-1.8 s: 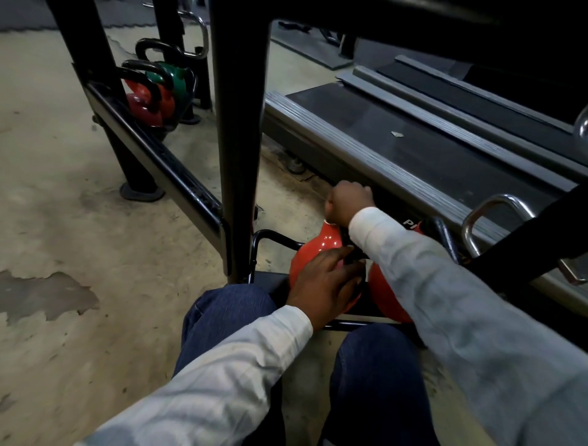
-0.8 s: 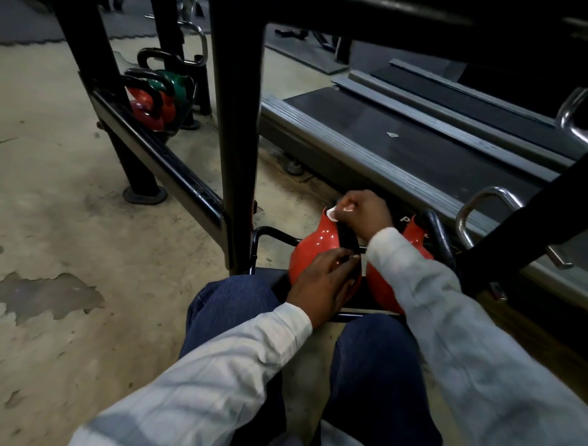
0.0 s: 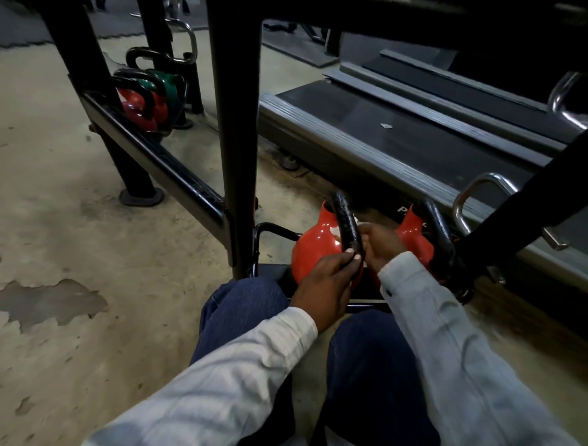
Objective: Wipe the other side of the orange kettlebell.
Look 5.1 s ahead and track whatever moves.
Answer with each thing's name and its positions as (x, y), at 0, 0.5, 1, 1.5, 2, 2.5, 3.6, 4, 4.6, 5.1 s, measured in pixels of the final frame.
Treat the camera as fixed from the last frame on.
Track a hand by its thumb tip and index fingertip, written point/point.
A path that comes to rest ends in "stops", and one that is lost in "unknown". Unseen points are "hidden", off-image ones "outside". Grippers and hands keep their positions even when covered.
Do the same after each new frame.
white wet wipe: (357, 224) (357, 222) (356, 220) (342, 224) (351, 229) (353, 236) (349, 251) (354, 245) (362, 236) (351, 263)
left hand: (347, 284)/(357, 259) (340, 281)/(354, 269) (335, 209)/(343, 197) (348, 204)/(350, 199) (350, 204)/(354, 198) (349, 212)/(353, 204) stops
right hand: (350, 229)/(343, 226) (333, 219)/(332, 212) (352, 228)/(348, 227) (337, 231)/(339, 229) (353, 237)/(356, 234) (357, 239)/(358, 238) (352, 260)/(351, 253) (339, 272)/(340, 258) (360, 241)/(351, 238) (349, 269)/(359, 263)

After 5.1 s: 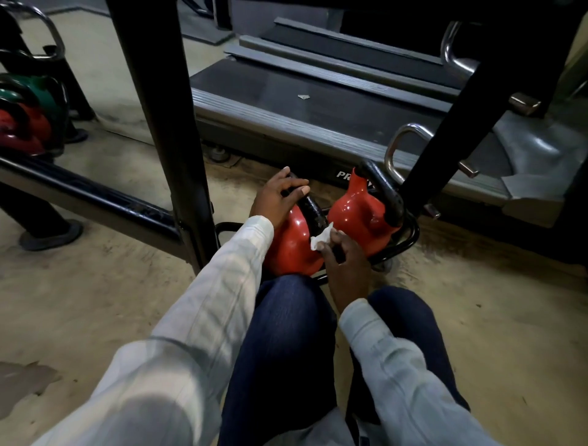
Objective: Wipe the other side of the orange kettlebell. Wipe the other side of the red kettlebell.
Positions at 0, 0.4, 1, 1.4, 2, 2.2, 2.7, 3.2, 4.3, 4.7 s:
white wet wipe: (322, 238) (333, 241) (397, 200) (391, 210) (402, 192) (395, 206) (399, 196) (377, 168) (355, 172) (380, 166)
left hand: (305, 191)/(306, 182) (305, 191)/(308, 184) (389, 186)/(389, 181) (390, 184)/(390, 176) (389, 185)/(387, 176) (387, 182)/(389, 176) (384, 204)/(388, 195) (397, 211)/(398, 198) (397, 206)/(396, 190) (401, 202)/(395, 191)
right hand: (322, 245)/(328, 236) (333, 248)/(334, 242) (398, 210)/(400, 201) (388, 214)/(394, 211) (405, 194)/(406, 188) (391, 215)/(395, 212) (402, 197)/(402, 202) (378, 170)/(384, 163) (353, 168)/(353, 165) (380, 165)/(384, 167)

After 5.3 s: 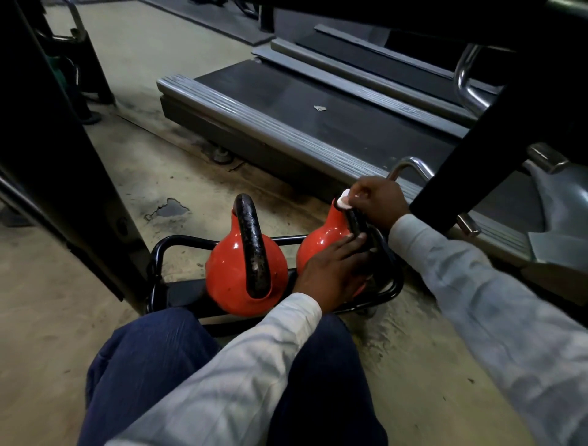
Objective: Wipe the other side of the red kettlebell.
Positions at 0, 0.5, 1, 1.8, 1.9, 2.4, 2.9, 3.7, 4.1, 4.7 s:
white wet wipe: (345, 199) (359, 211) (353, 220) (346, 221) (355, 230) (371, 225) (372, 233) (375, 247) (375, 245) (376, 241)
left hand: (365, 274)/(370, 251) (367, 274)/(372, 253) (365, 277)/(372, 259) (352, 291)/(366, 269) (349, 288)/(360, 271) (353, 206)/(359, 202) (347, 208)/(357, 204) (356, 213)/(362, 203) (353, 212)/(360, 203) (350, 208)/(362, 199)
right hand: (344, 202)/(352, 200) (360, 211)/(365, 214) (344, 222)/(346, 220) (345, 227)/(345, 226) (346, 239)/(349, 234) (369, 233)/(367, 238) (346, 249)/(351, 246) (377, 254)/(378, 256) (350, 255)/(353, 249) (369, 248)/(359, 243)

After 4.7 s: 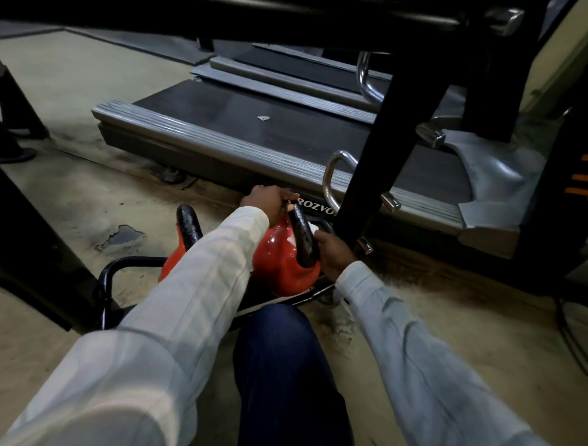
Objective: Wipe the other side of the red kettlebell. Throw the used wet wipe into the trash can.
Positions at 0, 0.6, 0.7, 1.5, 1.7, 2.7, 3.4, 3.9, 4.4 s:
white wet wipe: (313, 229) (292, 240) (300, 254) (320, 243) (317, 237) (316, 237) (319, 262) (389, 184) hidden
left hand: (288, 203)/(298, 194) (296, 210)/(295, 199) (297, 215)/(297, 205) (298, 224)/(301, 213) (298, 224)/(301, 212) (298, 224)/(302, 213) (298, 221)/(305, 211) (382, 185)/(381, 196) unknown
right hand: (308, 236)/(298, 233) (296, 252)/(296, 251) (304, 258)/(304, 258) (317, 253)/(311, 241) (311, 239)/(300, 236) (310, 240)/(301, 238) (317, 255)/(319, 267) (387, 181)/(390, 166) unknown

